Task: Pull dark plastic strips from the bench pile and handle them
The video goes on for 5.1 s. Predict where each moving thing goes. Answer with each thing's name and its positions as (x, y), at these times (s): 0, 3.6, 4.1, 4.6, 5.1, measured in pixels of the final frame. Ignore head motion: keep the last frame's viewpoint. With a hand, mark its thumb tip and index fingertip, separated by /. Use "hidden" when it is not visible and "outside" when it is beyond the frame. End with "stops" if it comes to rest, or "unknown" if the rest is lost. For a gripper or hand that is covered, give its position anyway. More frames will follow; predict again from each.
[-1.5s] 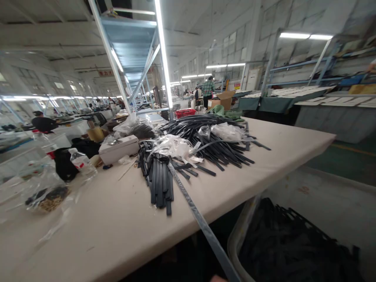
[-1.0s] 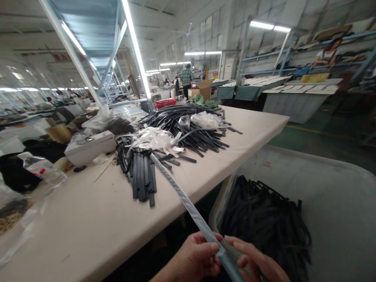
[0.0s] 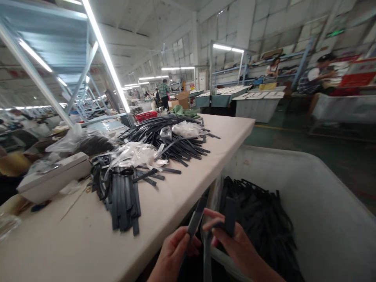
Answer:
long dark plastic strip: (197, 219) hidden hidden (179, 265) (180, 266)
clear plastic sleeve: hidden (105, 168) (121, 191) (157, 215) (162, 218)
left hand: (189, 233)/(197, 235) (108, 173)/(106, 177) (121, 207)/(120, 214) (158, 226)/(159, 232) (165, 230)/(167, 235)

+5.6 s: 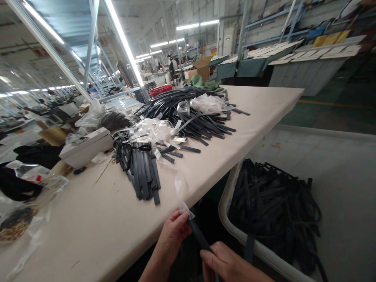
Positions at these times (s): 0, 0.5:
long dark plastic strip: (200, 237) (210, 240)
clear plastic sleeve: (181, 193) (189, 190)
right hand: (199, 252)/outside (209, 255)/outside

